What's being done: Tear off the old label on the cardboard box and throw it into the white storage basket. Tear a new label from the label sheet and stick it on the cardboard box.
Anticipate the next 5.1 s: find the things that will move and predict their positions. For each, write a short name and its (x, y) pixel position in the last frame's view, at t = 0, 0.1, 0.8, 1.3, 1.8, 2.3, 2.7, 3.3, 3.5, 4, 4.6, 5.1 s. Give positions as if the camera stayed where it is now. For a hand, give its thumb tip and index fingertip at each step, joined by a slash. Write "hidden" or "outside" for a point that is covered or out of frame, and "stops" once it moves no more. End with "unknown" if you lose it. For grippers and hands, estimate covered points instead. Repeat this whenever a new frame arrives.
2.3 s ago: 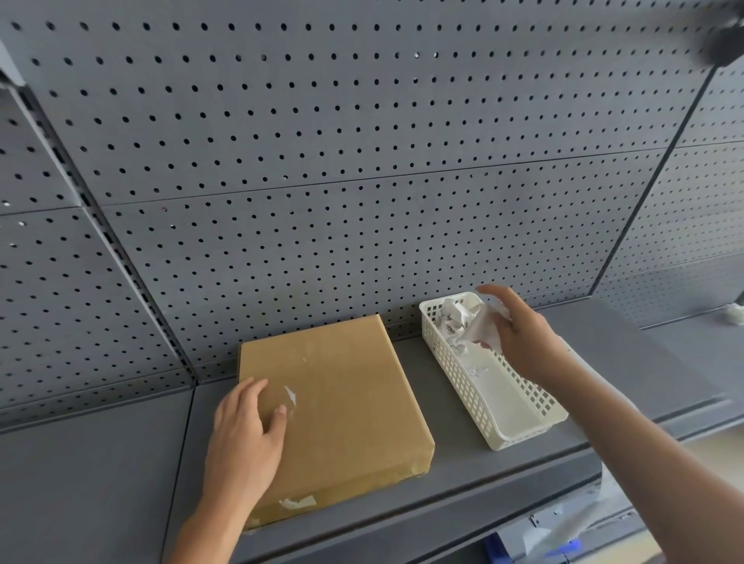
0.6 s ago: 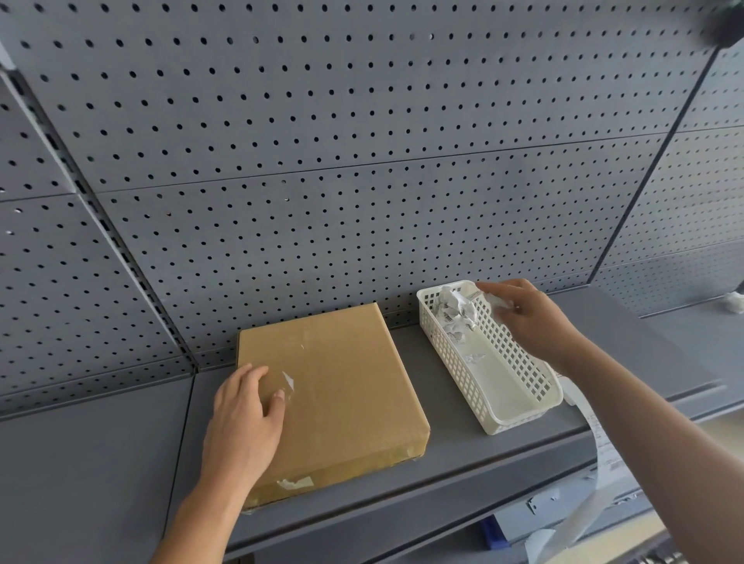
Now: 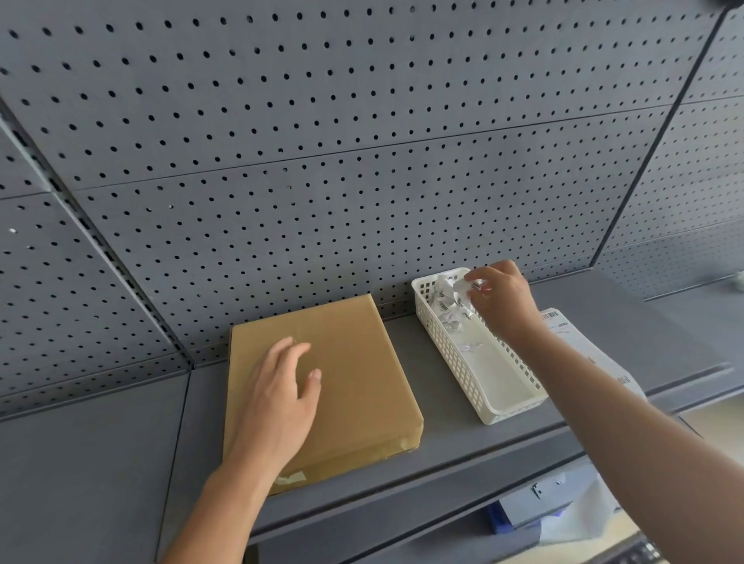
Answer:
crumpled old label: (472, 286) (475, 290) (451, 296) (453, 302) stops
long label sheet strip: (593, 355) (593, 355) (593, 355) (593, 355) (593, 355) (593, 355) (593, 355) (604, 380) (619, 379) (671, 387) (733, 375) (736, 353)
new barcode shipping label: hidden hidden hidden hidden hidden (638, 414) (638, 414) (630, 420) (644, 414) (692, 394) (740, 359) (736, 338)
left hand: (315, 367)/(309, 341) (326, 363)/(320, 335) (362, 347)/(358, 319) (383, 342)/(380, 313) (473, 344)/(469, 310) (638, 383)/(633, 348) (668, 466)/(661, 433) (601, 481)/(588, 460) (624, 485)/(612, 475) (657, 455)/(662, 448) (702, 407)/(699, 402) (692, 382)/(711, 381)
right hand: (474, 291)/(468, 282) (475, 292)/(465, 284) (466, 301)/(450, 300) (483, 290)/(461, 284) (575, 297)/(549, 281) (705, 368)/(676, 346) (689, 437)/(675, 414) (652, 467)/(646, 466) (666, 469)/(659, 458) (699, 447)/(694, 416) (693, 400)/(676, 386) (687, 372)/(682, 369)

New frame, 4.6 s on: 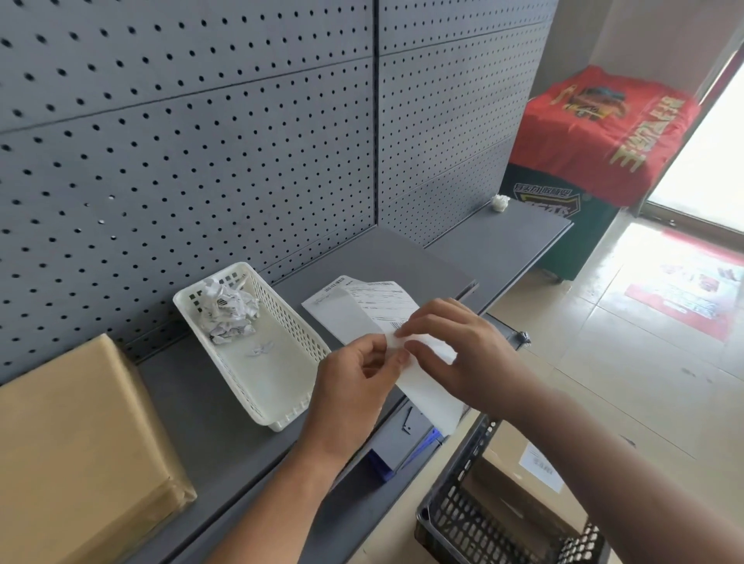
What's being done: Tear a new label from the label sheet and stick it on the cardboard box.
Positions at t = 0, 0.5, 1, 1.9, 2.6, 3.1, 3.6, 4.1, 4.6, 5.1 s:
long label sheet strip: (389, 326) (377, 309) (381, 326) (389, 328) (388, 326) (386, 329) (343, 348) stops
new barcode shipping label: (389, 308) (370, 294) (366, 305) (389, 272) (402, 210) (380, 139) (335, 213) (251, 238) (122, 285) outside
left hand: (410, 348)/(412, 342) (393, 331)/(409, 322) (384, 324)/(397, 337) (376, 346)/(385, 333) (379, 381)/(388, 379) (378, 388)/(387, 388) (316, 270)/(340, 275) (247, 250)/(261, 238) (82, 300)/(108, 295) outside
right hand: (408, 343)/(398, 332) (391, 322)/(394, 317) (386, 314)/(388, 317) (407, 245)/(404, 248) (414, 133)/(412, 140) (415, 81)/(411, 88) (355, 189)/(354, 188) (275, 298)/(263, 287) (192, 241)/(182, 256) (10, 360)/(30, 382)

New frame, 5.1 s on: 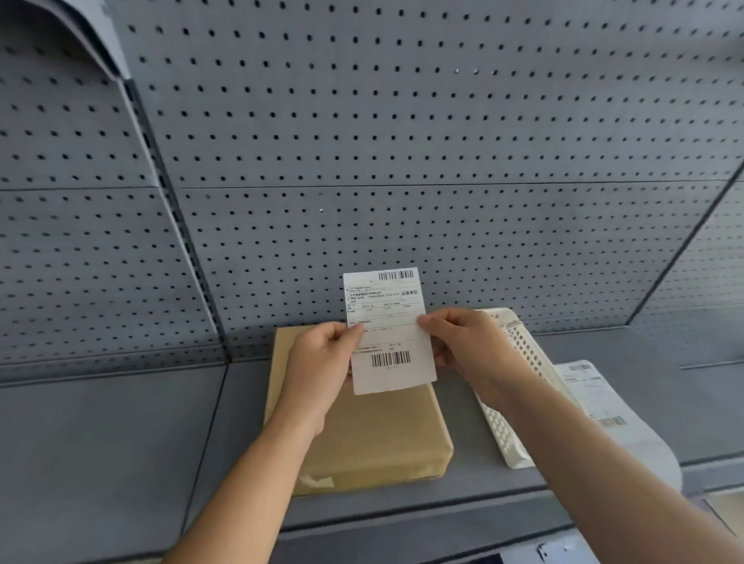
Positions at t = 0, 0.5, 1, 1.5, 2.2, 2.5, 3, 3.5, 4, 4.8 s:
new barcode shipping label: (389, 330) (346, 372) (345, 379) stops
left hand: (358, 324)/(365, 342) (321, 365)/(314, 387) (322, 371)/(310, 392) (320, 375)/(306, 391) (331, 359)/(328, 332) (339, 362)/(337, 330) (340, 365)/(337, 334) (325, 371)/(320, 339) (341, 392)/(338, 355) (338, 411)/(336, 368)
right hand: (422, 319)/(420, 337) (379, 362)/(379, 375) (378, 366)/(381, 378) (377, 369)/(382, 377) (369, 354)/(366, 346) (355, 364)/(343, 341) (354, 367)/(346, 343) (368, 366)/(363, 342) (351, 394)/(343, 366) (360, 415)/(350, 381)

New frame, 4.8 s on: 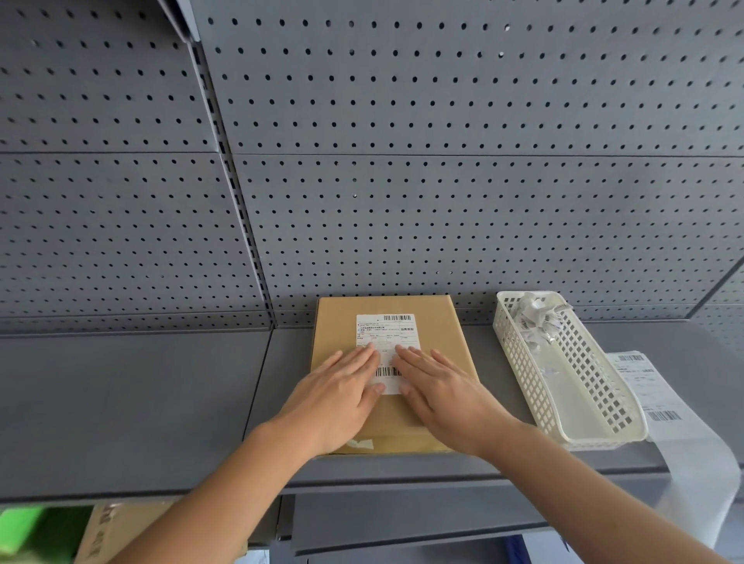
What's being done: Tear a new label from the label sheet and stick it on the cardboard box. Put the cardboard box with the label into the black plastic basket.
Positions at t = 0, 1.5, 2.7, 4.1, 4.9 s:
brown cardboard box: (389, 376) (389, 376) (392, 377) outside outside
new barcode shipping label: (387, 352) (387, 352) (390, 355) outside outside
left hand: (383, 378)/(381, 337) (369, 414)/(368, 364) (372, 363)/(311, 336) outside outside
right hand: (404, 384)/(394, 351) (428, 409)/(415, 377) (414, 365)/(462, 335) outside outside

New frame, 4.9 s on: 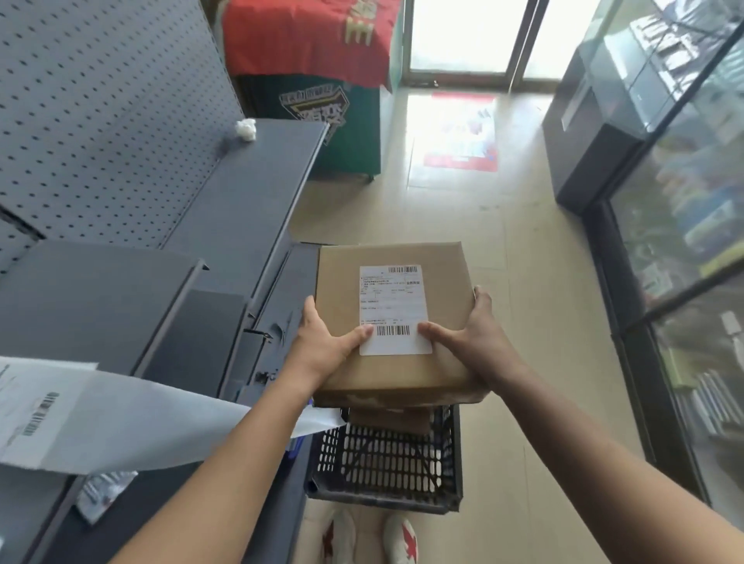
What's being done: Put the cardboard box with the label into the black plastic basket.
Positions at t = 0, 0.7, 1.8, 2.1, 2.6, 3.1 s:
brown cardboard box: (398, 322) (397, 447) (388, 462) (387, 459) (389, 458) (378, 438)
new barcode shipping label: (393, 309) (394, 432) (387, 439) (386, 436) (387, 435) hidden
left hand: (374, 327)/(312, 296) (375, 440)/(342, 423) (347, 432)/(346, 452) (358, 431)/(349, 450) (354, 430)/(340, 440) (345, 370)/(339, 373)
right hand: (419, 328)/(468, 288) (412, 443)/(451, 428) (424, 437)/(424, 448) (423, 436)/(425, 442) (425, 429)/(429, 434) (415, 381)/(412, 381)

